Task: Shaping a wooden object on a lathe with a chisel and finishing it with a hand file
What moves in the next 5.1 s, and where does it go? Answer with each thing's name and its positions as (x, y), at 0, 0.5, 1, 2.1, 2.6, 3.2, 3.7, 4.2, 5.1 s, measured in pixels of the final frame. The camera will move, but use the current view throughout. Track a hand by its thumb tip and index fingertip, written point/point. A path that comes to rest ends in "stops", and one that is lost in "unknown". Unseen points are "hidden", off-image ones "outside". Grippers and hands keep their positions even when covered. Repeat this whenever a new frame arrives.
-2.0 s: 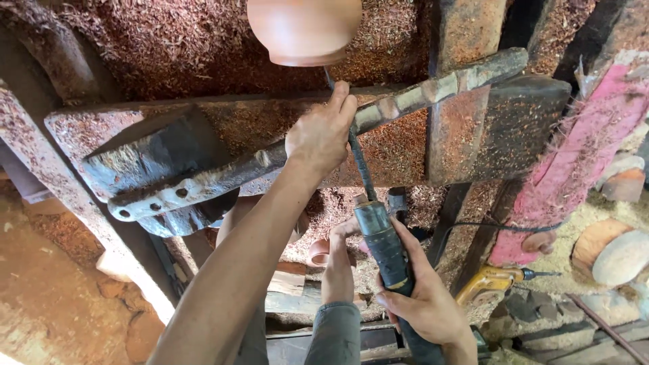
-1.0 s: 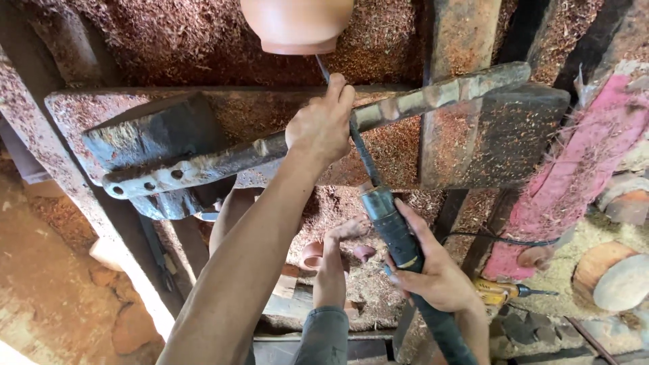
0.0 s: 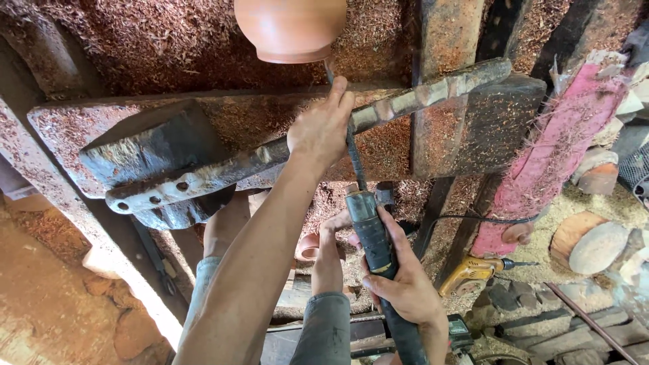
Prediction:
long chisel with dark wrapped handle: (362, 207) (367, 206) (379, 203) (376, 203) (367, 205) (359, 205) (364, 206) (376, 202) (375, 201)
left hand: (331, 122)/(346, 106) (330, 122)/(344, 108) (334, 123)/(343, 105) (335, 123)/(345, 102) (331, 124)/(344, 103) (327, 120)/(346, 105) (327, 124)/(344, 102) (332, 132)/(342, 105) (333, 135)/(341, 103)
right hand: (361, 278)/(379, 209) (371, 275)/(384, 206) (391, 269)/(395, 201) (386, 271)/(392, 201) (369, 276)/(385, 205) (357, 276)/(378, 207) (369, 276)/(383, 206) (390, 268)/(394, 200) (388, 268)/(392, 199)

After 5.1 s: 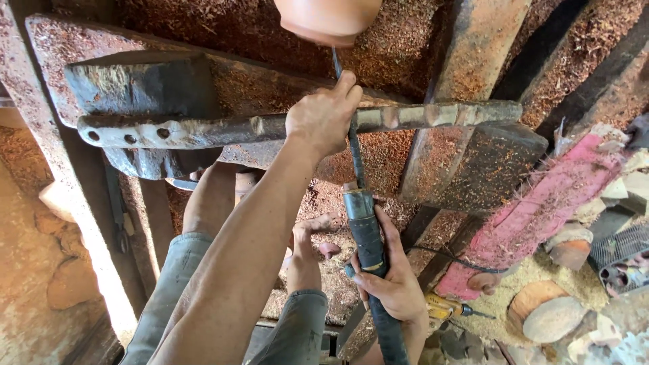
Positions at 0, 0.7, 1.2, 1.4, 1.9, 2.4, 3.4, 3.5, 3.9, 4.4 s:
long chisel with dark wrapped handle: (359, 205) (346, 205) (338, 205) (336, 205) (347, 206) (345, 206) (333, 204) (335, 206) (340, 206) (343, 205)
left hand: (335, 129)/(352, 98) (330, 115)/(353, 98) (331, 110)/(355, 99) (326, 113)/(355, 100) (321, 127)/(339, 99) (320, 132)/(335, 100) (317, 122)/(339, 95) (317, 122)/(339, 95) (317, 124)/(335, 98) (318, 128)/(334, 97)
right hand: (355, 274)/(377, 207) (329, 274)/(363, 210) (314, 274)/(356, 209) (311, 275)/(352, 210) (339, 272)/(362, 210) (343, 271)/(362, 209) (319, 270)/(349, 210) (322, 270)/(350, 210) (331, 268)/(356, 209) (340, 268)/(360, 208)

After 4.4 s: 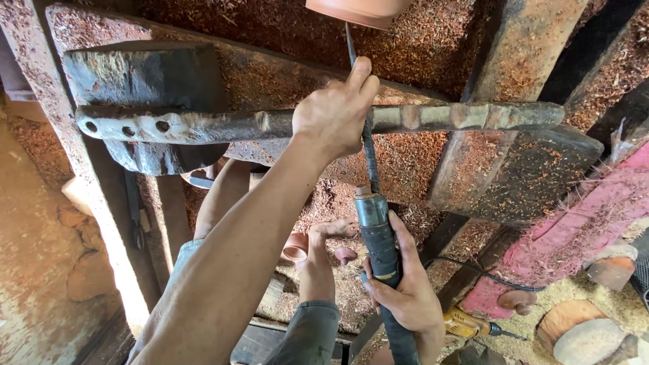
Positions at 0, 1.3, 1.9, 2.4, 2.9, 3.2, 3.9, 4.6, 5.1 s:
long chisel with dark wrapped handle: (372, 211) (368, 209) (355, 207) (345, 204) (360, 254) (381, 260) (367, 206) stops
notched tool rest bar with three holes: (318, 122) (316, 120) (313, 118) (318, 116) (340, 114) (340, 114) (336, 122) stops
left hand: (345, 124)/(365, 89) (344, 115)/(368, 87) (344, 106)/(371, 86) (336, 117)/(374, 89) (353, 31)/outside unknown
right hand: (366, 282)/(391, 215) (358, 282)/(388, 214) (335, 278)/(376, 213) (313, 275)/(365, 212) (347, 340)/(377, 294) outside/(380, 317) (331, 313)/(375, 259) (336, 302)/(373, 252) (348, 303)/(382, 250)

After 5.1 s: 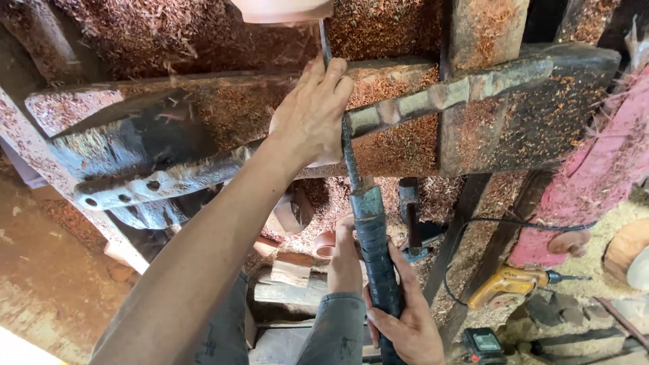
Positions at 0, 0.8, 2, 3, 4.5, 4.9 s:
long chisel with dark wrapped handle: (367, 203) (376, 198) (382, 198) (388, 197) (385, 193) (383, 193)
left hand: (331, 151)/(343, 92) (334, 148)/(340, 88) (333, 145)/(338, 95) (330, 140)/(335, 97) stops
right hand: (370, 308)/(393, 245) (386, 302)/(403, 236) (400, 298)/(412, 232) (411, 295)/(419, 229) (411, 288)/(419, 227) (405, 291)/(415, 229)

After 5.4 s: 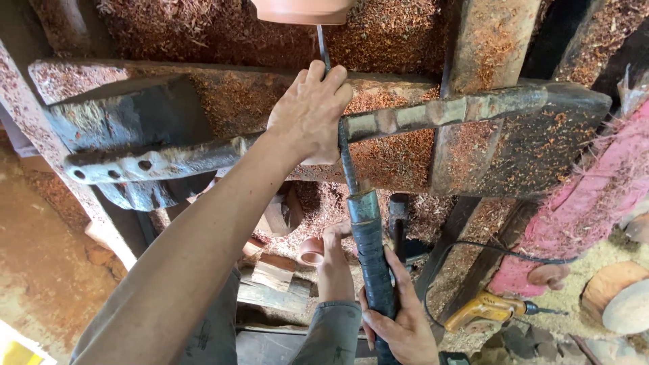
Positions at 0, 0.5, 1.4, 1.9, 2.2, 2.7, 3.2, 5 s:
long chisel with dark wrapped handle: (363, 208) (354, 210) (351, 210) (358, 209) (361, 208) (367, 205) (371, 202) (417, 253)
left hand: (327, 151)/(342, 98) (322, 148)/(344, 100) (330, 154)/(349, 96) (328, 159)/(343, 94) (328, 158)/(340, 97) (326, 149)/(333, 104) (328, 145)/(332, 102) (307, 30)/outside
right hand: (367, 310)/(388, 250) (344, 314)/(373, 256) (336, 315)/(369, 254) (357, 312)/(379, 251) (366, 311)/(386, 250) (378, 307)/(392, 244) (386, 301)/(396, 239) (455, 304)/(439, 310)

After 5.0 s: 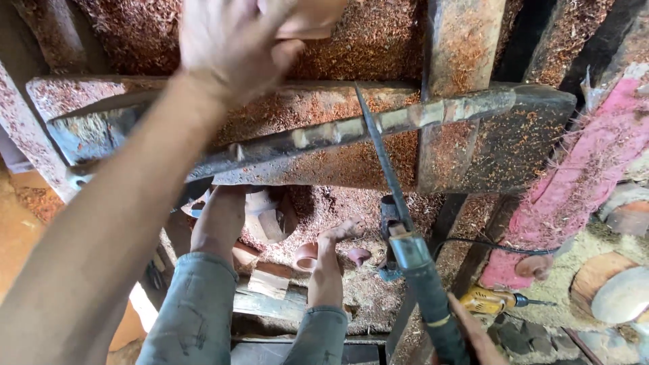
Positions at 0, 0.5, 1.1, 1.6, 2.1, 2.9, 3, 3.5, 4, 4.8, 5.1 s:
long chisel with dark wrapped handle: (411, 251) (421, 204) (422, 187) (417, 188) stops
notched tool rest bar with three holes: (299, 139) (293, 125) (279, 131) stops
left hand: (301, 39)/(309, 8) (354, 99)/(387, 70) (348, 109)/(361, 85) (352, 107)/(362, 85) (351, 107)/(363, 85) (356, 104)/(364, 87) (355, 102)/(363, 87) (353, 108)/(362, 86) (355, 107)/(362, 86) (350, 107)/(361, 87) (349, 104)/(361, 87)
right hand: (450, 300)/(434, 307) (461, 316)/(462, 232) (459, 283)/(457, 204) (454, 284)/(452, 208) (447, 289)/(450, 213) (454, 281)/(452, 205) (453, 281)/(453, 206) (446, 286)/(448, 212) (448, 285)/(449, 211) (451, 278)/(453, 204) (449, 279)/(451, 207)

